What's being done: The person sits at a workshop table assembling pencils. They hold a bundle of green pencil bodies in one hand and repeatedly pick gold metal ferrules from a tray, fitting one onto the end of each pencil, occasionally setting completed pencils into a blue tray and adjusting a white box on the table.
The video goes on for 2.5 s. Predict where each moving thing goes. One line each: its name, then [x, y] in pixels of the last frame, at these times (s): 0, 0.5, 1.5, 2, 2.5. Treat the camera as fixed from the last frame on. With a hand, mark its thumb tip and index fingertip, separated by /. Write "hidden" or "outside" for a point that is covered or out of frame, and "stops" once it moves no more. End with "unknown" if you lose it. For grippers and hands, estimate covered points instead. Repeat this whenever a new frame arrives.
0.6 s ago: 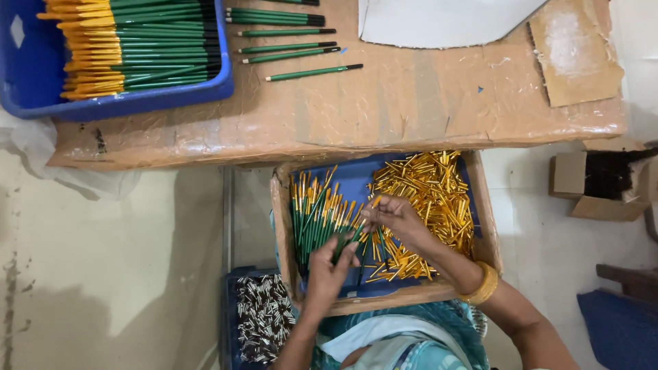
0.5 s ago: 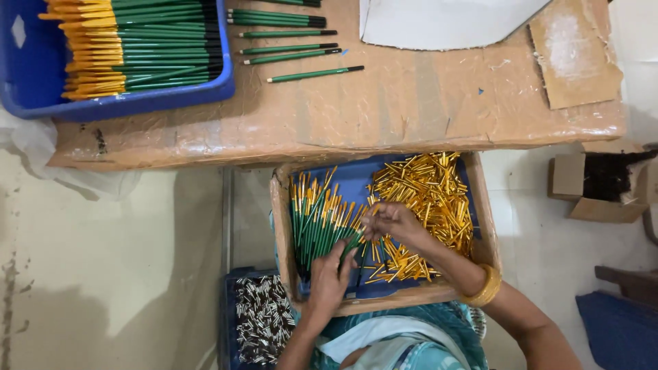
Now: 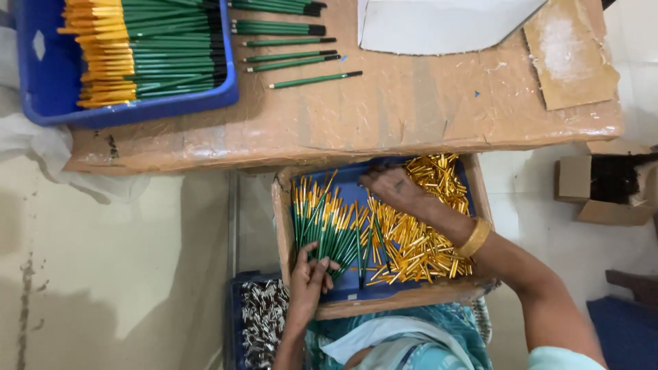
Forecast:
green pencil: hidden [338, 243] [354, 237] hidden hidden
left hand: [326, 260]/[324, 245] [338, 247]/[344, 236] [344, 248]/[352, 239] [380, 306]/[384, 286] unknown
right hand: [374, 189]/[369, 181] [383, 185]/[379, 178] [369, 204]/[366, 209] [370, 231]/[377, 225] [370, 234]/[384, 236]

